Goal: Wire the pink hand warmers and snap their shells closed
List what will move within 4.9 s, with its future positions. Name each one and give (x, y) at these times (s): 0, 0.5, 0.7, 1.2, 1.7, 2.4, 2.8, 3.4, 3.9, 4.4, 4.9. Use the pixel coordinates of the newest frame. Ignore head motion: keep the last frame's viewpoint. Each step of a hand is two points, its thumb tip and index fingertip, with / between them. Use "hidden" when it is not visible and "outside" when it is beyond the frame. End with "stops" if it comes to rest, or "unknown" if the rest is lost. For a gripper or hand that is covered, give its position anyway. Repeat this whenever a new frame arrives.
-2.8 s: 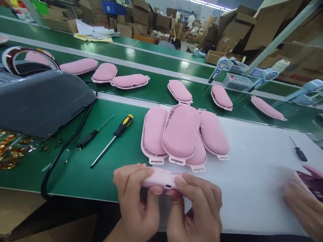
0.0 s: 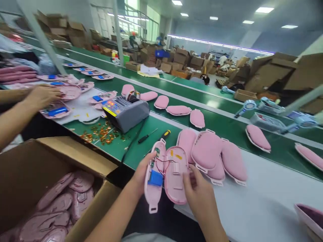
pink hand warmer: (166, 175) (166, 176) (166, 177) (167, 177) (168, 178) (168, 180) (168, 179) (172, 183) stops
left hand: (160, 155)/(168, 156) (160, 153)/(167, 156) (160, 155)/(166, 158) (162, 157)/(173, 158) (160, 158)/(171, 158) (160, 159)/(169, 157) (163, 160)/(172, 153) (171, 165)/(173, 149) (169, 161)/(173, 149) (169, 160)/(175, 150) (169, 162)/(172, 149)
right hand: (185, 174)/(185, 167) (172, 171)/(166, 173) (171, 164)/(166, 166) (172, 158)/(167, 157) (176, 169)/(175, 169) (168, 165)/(164, 168) (168, 161)/(168, 168) (174, 164)/(176, 170) (172, 152)/(171, 155) (179, 156)/(179, 160) (175, 164)/(176, 169)

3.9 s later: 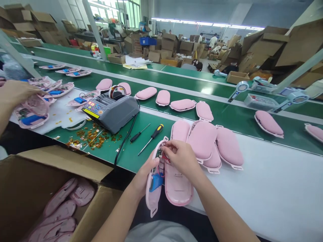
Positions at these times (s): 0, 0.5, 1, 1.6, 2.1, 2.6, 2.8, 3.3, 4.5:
left hand: (160, 158)/(165, 144) (160, 157)/(167, 145) (159, 160)/(164, 144) (150, 164)/(167, 143) (148, 162)/(164, 142) (162, 156)/(166, 144) (155, 155)/(169, 152) (161, 170)/(149, 143) (160, 164)/(157, 147)
right hand: (164, 147)/(164, 151) (169, 152)/(171, 155) (167, 160)/(168, 166) (167, 158)/(165, 166) (167, 159)/(166, 168) (176, 158)/(172, 158) (184, 174)/(188, 161) (189, 173)/(187, 163) (179, 177)/(175, 162)

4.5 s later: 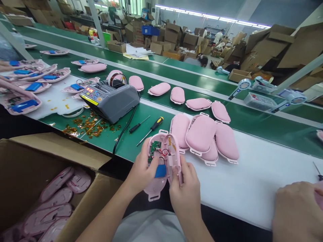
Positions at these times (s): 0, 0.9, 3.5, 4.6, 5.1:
pink hand warmer: (163, 163) (158, 164) (170, 163) (187, 209) (192, 206)
left hand: (159, 154)/(156, 138) (145, 154)/(157, 139) (182, 195)/(181, 142) (188, 158)/(204, 174) unknown
right hand: (177, 167)/(174, 153) (161, 185)/(173, 158) (204, 132)/(183, 138) (209, 156)/(188, 182) outside/(187, 227)

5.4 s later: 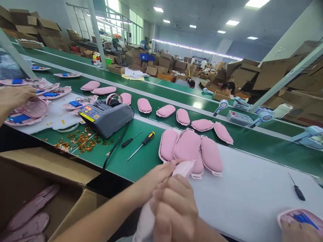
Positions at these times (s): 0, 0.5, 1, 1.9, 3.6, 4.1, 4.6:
pink hand warmer: (163, 198) (171, 176) (176, 167) (177, 180) (184, 116) stops
pink hand warmer: (166, 111) (166, 111) (166, 111) (166, 111) (180, 168) (153, 182) (159, 178)
right hand: (164, 212)/(154, 221) (180, 182)/(185, 180) (183, 174)/(182, 170) (182, 183)/(182, 175) (180, 167)/(191, 151) (168, 178)/(169, 167) (169, 178)/(164, 170)

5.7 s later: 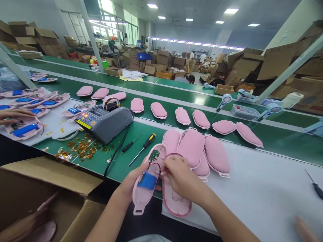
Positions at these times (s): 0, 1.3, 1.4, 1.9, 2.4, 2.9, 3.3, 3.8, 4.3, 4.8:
left hand: (151, 162)/(160, 160) (158, 174)/(158, 155) (157, 174)/(158, 155) (157, 175)/(158, 155) (161, 174)/(160, 155) (161, 174)/(159, 155) (159, 172)/(158, 154) (159, 176)/(159, 156) (158, 177)/(158, 156) (160, 180)/(158, 157)
right hand: (170, 172)/(162, 175) (165, 160)/(163, 167) (165, 160)/(164, 167) (164, 162)/(163, 169) (169, 157)/(168, 154) (173, 156)/(174, 148) (179, 153)/(185, 155) (173, 156)/(176, 151) (170, 158)/(171, 162) (163, 166)/(163, 171)

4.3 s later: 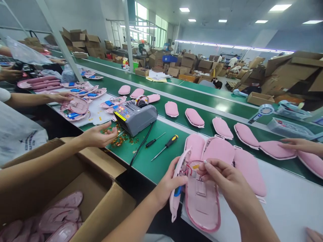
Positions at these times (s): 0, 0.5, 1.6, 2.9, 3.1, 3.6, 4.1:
pink hand warmer: (191, 190) (193, 189) (190, 190) (181, 192) (180, 191) (177, 175) (177, 175)
left hand: (188, 178)/(184, 157) (188, 181)/(184, 158) (184, 178)/(180, 160) (179, 174)/(187, 173) (178, 173)/(186, 168) (172, 163)/(173, 152) (179, 157)/(178, 147)
right hand: (202, 162)/(200, 166) (191, 168)/(190, 173) (210, 201)/(210, 190) (196, 201)/(194, 190) (183, 199)/(188, 189) (182, 185)/(184, 163) (184, 179)/(182, 161)

